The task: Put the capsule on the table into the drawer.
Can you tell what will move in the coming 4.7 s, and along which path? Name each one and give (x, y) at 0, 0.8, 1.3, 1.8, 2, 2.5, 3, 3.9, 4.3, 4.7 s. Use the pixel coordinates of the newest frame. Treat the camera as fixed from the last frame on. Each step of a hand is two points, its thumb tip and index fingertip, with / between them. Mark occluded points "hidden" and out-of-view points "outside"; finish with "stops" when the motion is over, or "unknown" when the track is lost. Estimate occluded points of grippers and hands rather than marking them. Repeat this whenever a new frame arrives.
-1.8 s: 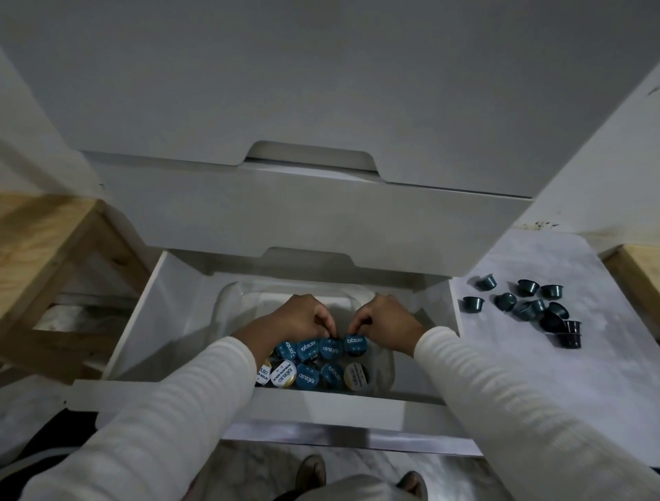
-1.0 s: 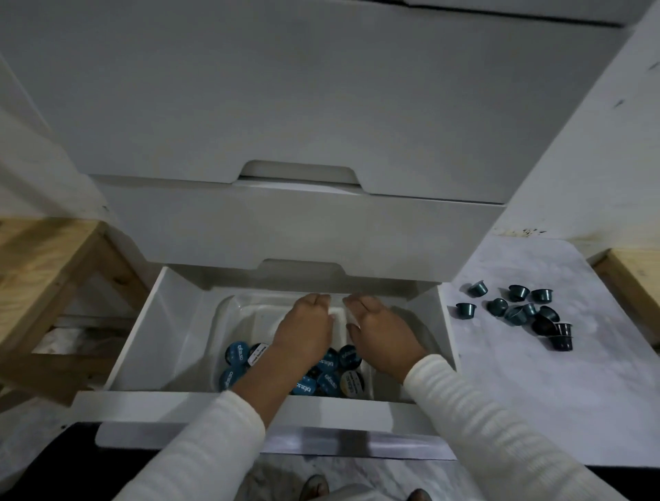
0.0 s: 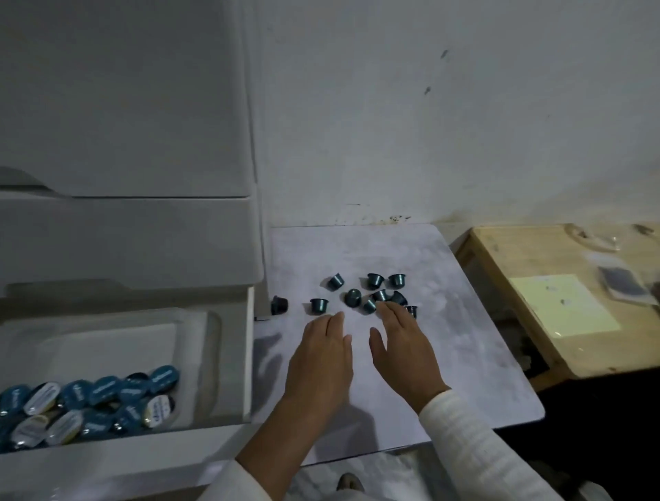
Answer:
teal-lidded coffee capsule: (389, 311) (392, 312) (397, 317) (392, 316) (383, 299) (222, 287) (21, 332) (35, 364) (32, 369) (30, 369)
teal-lidded coffee capsule: (404, 326) (407, 323) (407, 324) (407, 321) (400, 302) (271, 292) (74, 339) (87, 363) (71, 367) (62, 368)
left hand: (347, 326)/(339, 297) (396, 310)/(392, 299) (389, 314)/(392, 309) (379, 308)/(391, 305) (367, 291)/(380, 286) (205, 295)/(207, 275) outside/(6, 331) (20, 345)/(43, 349) (17, 354)/(35, 354) (12, 345)/(27, 347)
right hand: (372, 331)/(378, 304) (411, 325)/(403, 314) (414, 326)/(412, 320) (420, 320)/(414, 314) (411, 303)/(407, 294) (288, 290)/(280, 281) (87, 339)/(74, 331) (94, 359)/(92, 351) (76, 365)/(85, 354) (63, 355)/(78, 337)

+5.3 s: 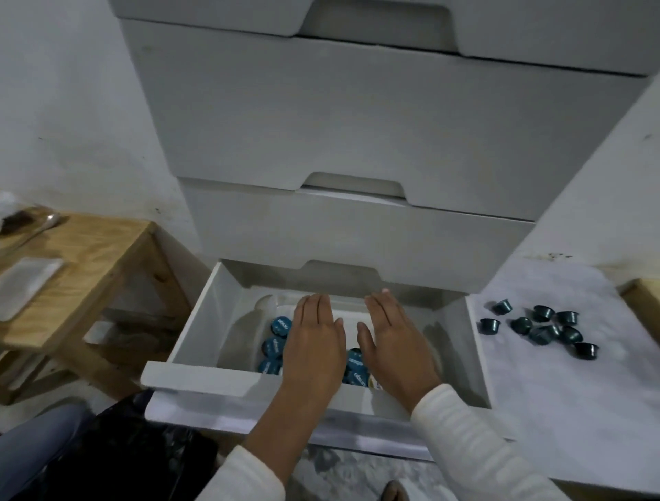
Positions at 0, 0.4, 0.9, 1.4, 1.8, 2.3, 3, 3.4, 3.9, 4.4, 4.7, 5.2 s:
teal-lidded coffee capsule: (489, 326) (489, 326) (489, 326) (496, 330) (502, 332) (523, 325) (440, 293) (328, 318) (317, 325) (318, 335) stops
teal-lidded coffee capsule: (539, 336) (539, 336) (539, 335) (538, 335) (534, 338) (541, 327) (496, 292) (371, 316) (350, 329) (339, 334) stops
left hand: (341, 340)/(326, 315) (454, 325)/(439, 306) (548, 333)/(531, 311) (504, 317)/(494, 309) (511, 330)/(507, 325) (520, 318)/(523, 311) (435, 289)/(448, 278) (321, 308)/(331, 302) (311, 311)/(321, 310) (309, 323)/(319, 319) (315, 311)/(320, 311) (345, 313)/(334, 286)
right hand: (360, 321)/(367, 297) (475, 327)/(475, 309) (558, 348)/(556, 329) (542, 334)/(532, 323) (546, 338)/(539, 334) (562, 330)/(555, 320) (513, 297)/(514, 284) (381, 314)/(379, 308) (359, 328)/(353, 320) (352, 338)/(348, 329) (354, 325)/(350, 319) (370, 318)/(377, 289)

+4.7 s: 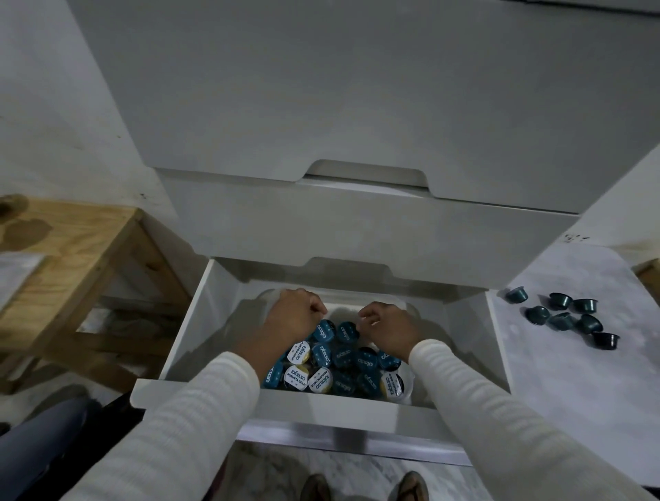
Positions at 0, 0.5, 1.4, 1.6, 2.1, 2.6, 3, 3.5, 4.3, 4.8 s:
teal-lidded coffee capsule: (561, 321) (561, 321) (561, 321) (561, 321) (563, 319) (561, 327) (569, 326) (562, 298) (367, 315) (365, 326)
white-lidded coffee capsule: (589, 324) (589, 324) (589, 324) (589, 324) (587, 320) (575, 322) (587, 318) (596, 284) (397, 324) (387, 331)
left hand: (321, 309)/(326, 309) (355, 316)/(343, 285) (611, 336)/(591, 309) (596, 338)/(577, 316) (581, 316)/(567, 306) (570, 322)/(565, 319) (573, 322)/(575, 315) (559, 290)/(570, 283) (359, 301)/(369, 302) (360, 314)/(370, 313)
right hand: (363, 324)/(358, 316) (384, 321)/(391, 288) (631, 348)/(629, 326) (628, 348)/(619, 332) (601, 317)/(588, 311) (593, 324)/(586, 322) (607, 323)/(608, 316) (618, 292)/(623, 281) (410, 320)/(404, 316) (400, 325)/(394, 322)

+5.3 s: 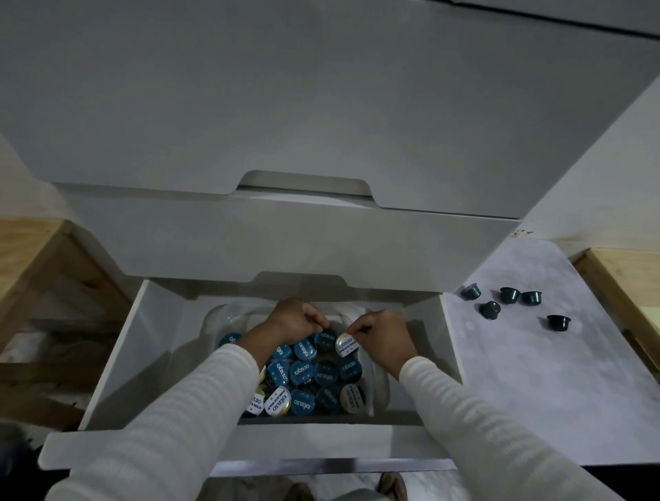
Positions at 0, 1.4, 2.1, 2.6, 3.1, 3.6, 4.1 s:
teal-lidded coffee capsule: (420, 309) (420, 309) (420, 309) (423, 302) (436, 298) (442, 289) (445, 285)
left hand: (320, 329)/(328, 325) (488, 325)/(473, 286) (468, 311)/(440, 294) (448, 298)/(433, 287) (451, 295)/(451, 304) (447, 294)/(453, 305) (447, 283)/(442, 275)
right hand: (354, 333)/(348, 331) (486, 332)/(495, 303) (499, 300)/(487, 285) (472, 291)/(463, 285) (477, 294)/(471, 290) (478, 292)/(473, 290) (479, 287)/(473, 285)

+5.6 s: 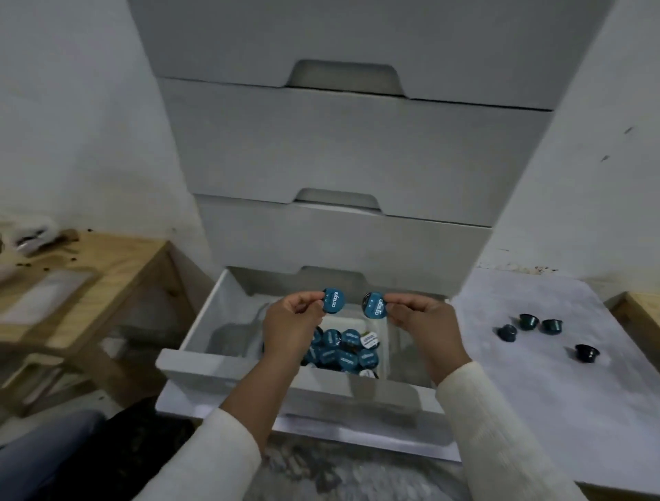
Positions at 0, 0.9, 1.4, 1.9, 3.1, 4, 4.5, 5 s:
teal-lidded coffee capsule: (332, 301) (293, 306) (293, 313) (287, 313) stops
teal-lidded coffee capsule: (374, 305) (312, 311) (310, 314) (303, 315) stops
white-lidded coffee capsule: (506, 333) (506, 333) (506, 333) (506, 333) (506, 333) (511, 330) (500, 331) (491, 327)
left hand: (321, 303)/(325, 296) (284, 306)/(287, 303) (278, 310)/(284, 310) (275, 312)/(276, 313) (449, 358)/(443, 326) (526, 329)/(519, 318) (512, 323)/(512, 324) (505, 318)/(503, 316)
right hand: (387, 307)/(384, 298) (317, 313)/(316, 306) (317, 316)/(315, 307) (311, 311)/(306, 308) (467, 336)/(477, 317) (547, 330)/(540, 319) (530, 312)/(525, 310) (525, 318)/(519, 316)

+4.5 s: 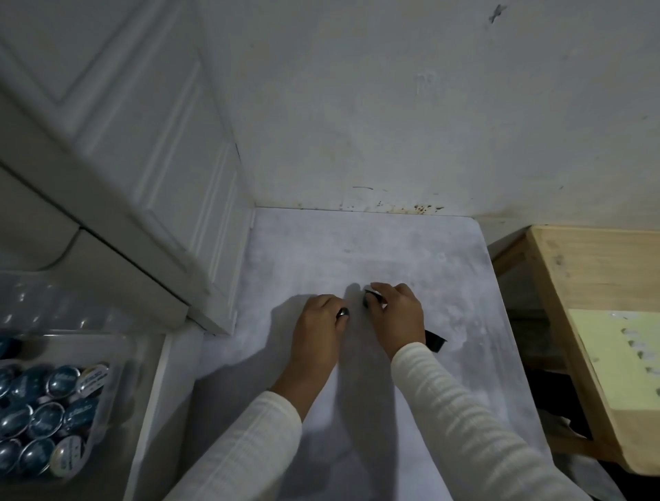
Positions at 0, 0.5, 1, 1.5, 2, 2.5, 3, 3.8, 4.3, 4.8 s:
white-lidded coffee capsule: (341, 312) (331, 306) (321, 306) (322, 300) (329, 293) (226, 335) outside (7, 350) (2, 354) outside
white-lidded coffee capsule: (373, 297) (363, 297) (359, 300) (354, 303) (360, 298) (291, 334) outside (12, 356) (22, 352) outside
left hand: (343, 312)/(345, 312) (337, 304)/(335, 301) (309, 304)/(308, 303) (313, 302)/(319, 290) (315, 301)/(321, 290) (208, 349)/(202, 346) outside outside outside outside
right hand: (371, 293)/(371, 286) (364, 302)/(360, 297) (361, 308)/(361, 304) (366, 307)/(361, 300) (373, 312)/(369, 299) (306, 353)/(304, 338) outside (25, 364)/(12, 353) (45, 359)/(11, 354) outside/(0, 366)

